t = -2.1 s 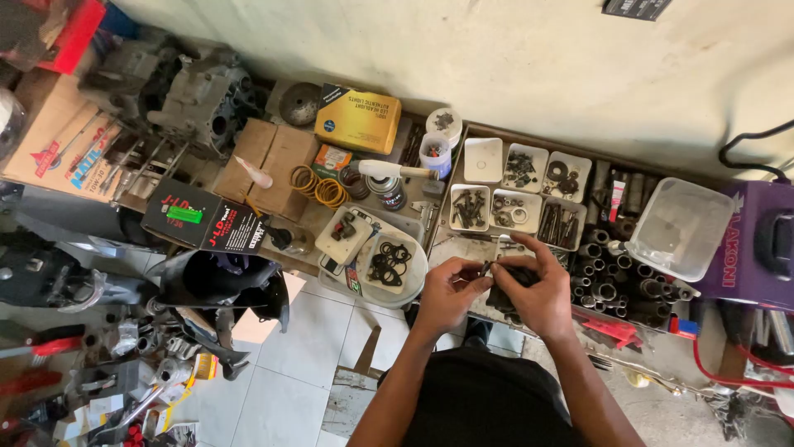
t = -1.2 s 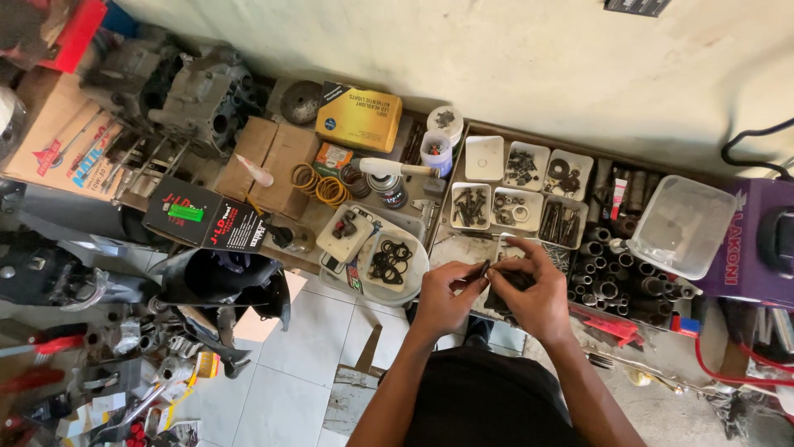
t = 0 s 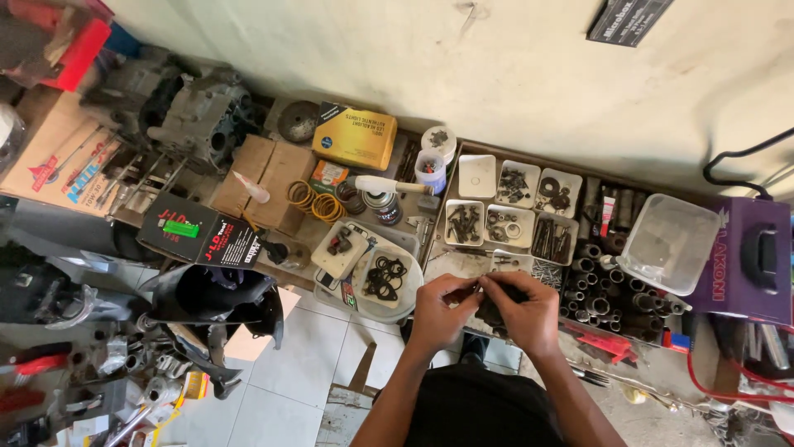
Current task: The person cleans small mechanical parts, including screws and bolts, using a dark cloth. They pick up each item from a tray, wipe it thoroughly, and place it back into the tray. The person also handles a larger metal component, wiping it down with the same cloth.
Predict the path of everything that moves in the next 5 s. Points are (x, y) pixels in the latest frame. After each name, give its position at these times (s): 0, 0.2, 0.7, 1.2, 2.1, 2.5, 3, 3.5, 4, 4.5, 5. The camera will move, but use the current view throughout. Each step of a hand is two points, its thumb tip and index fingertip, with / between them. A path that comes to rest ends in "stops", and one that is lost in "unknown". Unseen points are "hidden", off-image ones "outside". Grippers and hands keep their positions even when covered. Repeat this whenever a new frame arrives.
dark cloth: (495, 308) (493, 306) (496, 303) (496, 304) (489, 335) (475, 334) (475, 331) (484, 333) (504, 336) (519, 334) (517, 356)
thin dark metal bolt: (473, 287) (472, 283) (471, 283) (475, 282) (485, 284) (469, 286) (465, 284) (477, 281) (497, 294) (518, 291) (506, 297)
left hand: (486, 296)/(481, 282) (482, 295)/(475, 281) (480, 292)/(477, 276) (479, 294)/(477, 277) (486, 287)/(474, 296) (465, 257)/(459, 261) (450, 261)/(463, 267) (432, 256)/(465, 260) (500, 274)/(495, 274) (511, 285)/(514, 283) (510, 278)/(511, 279)
right hand: (476, 283)/(484, 276) (484, 279)/(485, 272) (482, 284)/(502, 259) (487, 278)/(495, 261) (486, 297)/(478, 292) (466, 303)/(461, 301) (474, 300)/(460, 309) (488, 288)/(478, 309) (501, 301)/(500, 305) (524, 297)/(517, 294) (504, 319)/(504, 313)

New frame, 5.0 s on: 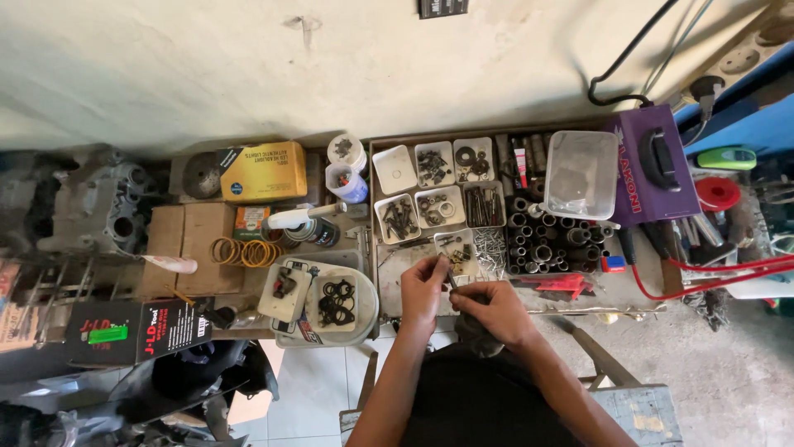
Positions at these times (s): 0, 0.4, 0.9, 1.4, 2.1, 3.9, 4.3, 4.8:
dark cloth: (475, 334) (520, 326) (537, 341) (535, 330) (510, 334) (443, 329) (469, 318) (499, 322)
thin dark metal bolt: (449, 281) (463, 213) hidden hidden hidden hidden hidden hidden
left hand: (447, 260)/(449, 260) (467, 204)/(460, 206) (465, 194)/(471, 189) (456, 233)/(454, 226) (411, 256)/(406, 244) unknown
right hand: (451, 304)/(452, 297) (508, 290)/(510, 287) (538, 306)/(532, 307) (538, 291)/(529, 293) (505, 295)/(504, 294) (418, 300)/(419, 302) (452, 283)/(451, 286) (489, 281)/(491, 288)

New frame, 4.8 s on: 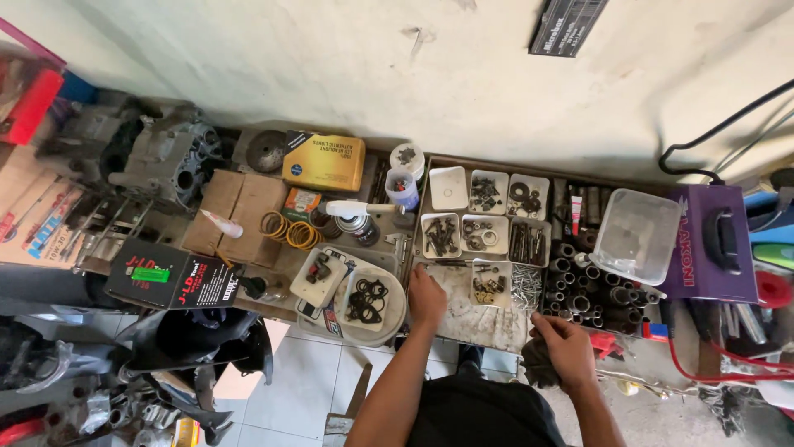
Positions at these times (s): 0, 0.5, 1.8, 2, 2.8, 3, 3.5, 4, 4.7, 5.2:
dark cloth: (538, 360) (534, 361) (495, 325) (498, 324) (487, 330) (487, 330) (503, 336) (500, 315) (549, 306) (495, 330)
slim metal pin: hidden (443, 282) (486, 306) (490, 303) (478, 307) (480, 301) (466, 301) (483, 301) stops
left hand: (431, 280)/(425, 270) (446, 287)/(446, 280) (482, 309)/(490, 310) (489, 305)/(484, 319) (479, 304)/(478, 326) (482, 301)/(483, 298) (456, 288)/(468, 288) (483, 303)/(491, 302) (486, 326)/(485, 315) (484, 317)/(485, 309)
right hand: (538, 317)/(535, 325) (532, 317)/(528, 319) (502, 306)/(491, 321) (505, 309)/(492, 322) (494, 311)/(482, 317) (494, 308)/(483, 313) (508, 304)/(497, 305) (504, 287)/(500, 285) (572, 276)/(559, 274) (500, 302)/(492, 298)

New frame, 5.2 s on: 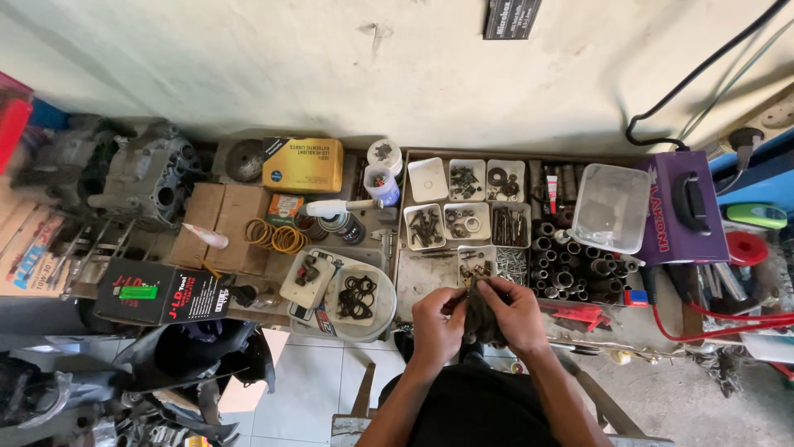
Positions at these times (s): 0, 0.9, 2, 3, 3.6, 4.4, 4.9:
dark cloth: (480, 315) (492, 315) (475, 336) (497, 317) (481, 322) (477, 330) (477, 331)
left hand: (467, 304)/(468, 296) (471, 301)/(476, 314) (468, 294)/(467, 298) (456, 291)/(448, 308) (461, 287)/(459, 303) (473, 303)/(471, 305) (466, 297)/(456, 319)
right hand: (483, 287)/(475, 285) (500, 280)/(497, 280) (469, 307)/(460, 305) (507, 284)/(500, 283) (470, 297)/(470, 293) (476, 299)/(472, 323) (473, 303)/(468, 319)

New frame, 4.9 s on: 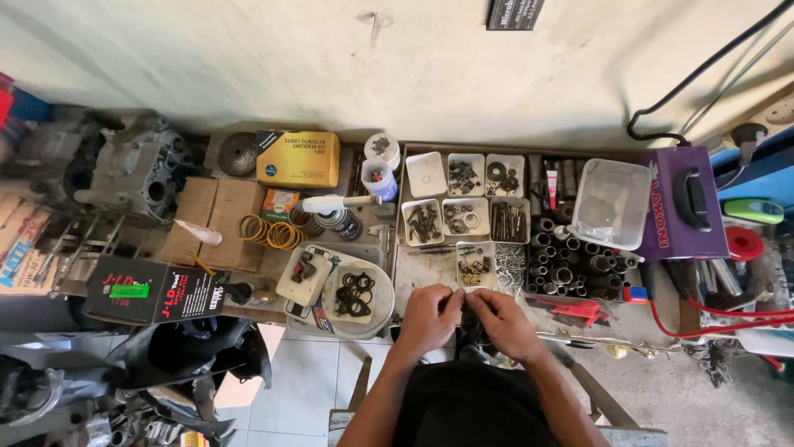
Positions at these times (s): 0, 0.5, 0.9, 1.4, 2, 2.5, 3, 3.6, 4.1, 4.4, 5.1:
dark cloth: (471, 327) (471, 326) (473, 323) (477, 315) (479, 313) (478, 308) (480, 305) (487, 314) (488, 323) stops
slim metal pin: (464, 292) (462, 295) (458, 297) (459, 294) (460, 293) (459, 291) (457, 290) (463, 300) (466, 309) (468, 309) (469, 303)
left hand: (460, 292)/(450, 314) (465, 302)/(460, 307) (457, 306)/(461, 303) (455, 298)/(455, 302) (453, 295)/(457, 294) (451, 293)/(457, 290) (455, 293)/(460, 290) (461, 302)/(463, 302) (464, 309)/(461, 320) (467, 311)/(466, 316) (468, 308)/(470, 304)
right hand: (467, 298)/(463, 314) (469, 295)/(465, 311) (469, 298)/(463, 311) (471, 293)/(464, 304) (473, 292)/(467, 300) (470, 293)/(464, 295) (464, 301)/(460, 292) (481, 315)/(469, 304) (485, 323)/(471, 311) (489, 321)/(475, 310) (487, 305)/(483, 294)

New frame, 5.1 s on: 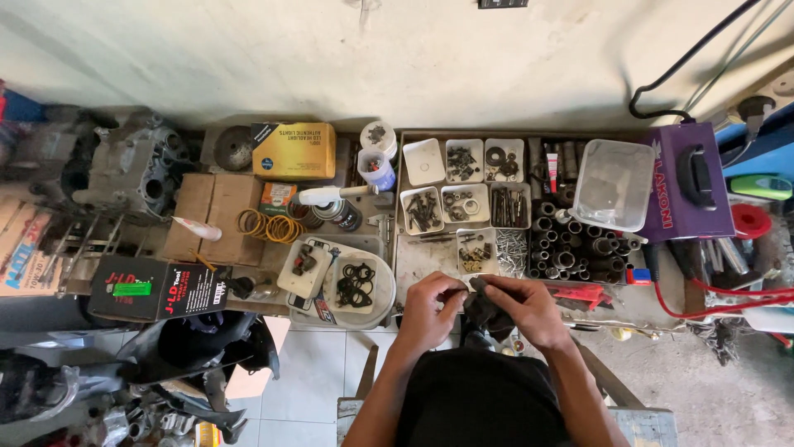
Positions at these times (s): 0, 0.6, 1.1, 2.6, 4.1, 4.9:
dark cloth: (489, 312) (479, 289) (492, 283) (479, 311) (476, 305) (473, 304)
slim metal pin: (468, 291) (453, 283) (460, 284) (468, 278) (463, 273) (461, 277)
left hand: (467, 296)/(470, 292) (449, 276)/(451, 292) (452, 272)/(449, 300) (473, 274)/(468, 283) (464, 263)/(463, 273) (461, 275)/(462, 274)
right hand: (487, 292)/(482, 281) (467, 289)/(462, 278) (484, 278)/(480, 266) (484, 279)/(475, 281) (472, 280)/(463, 291) (472, 285)/(463, 291)

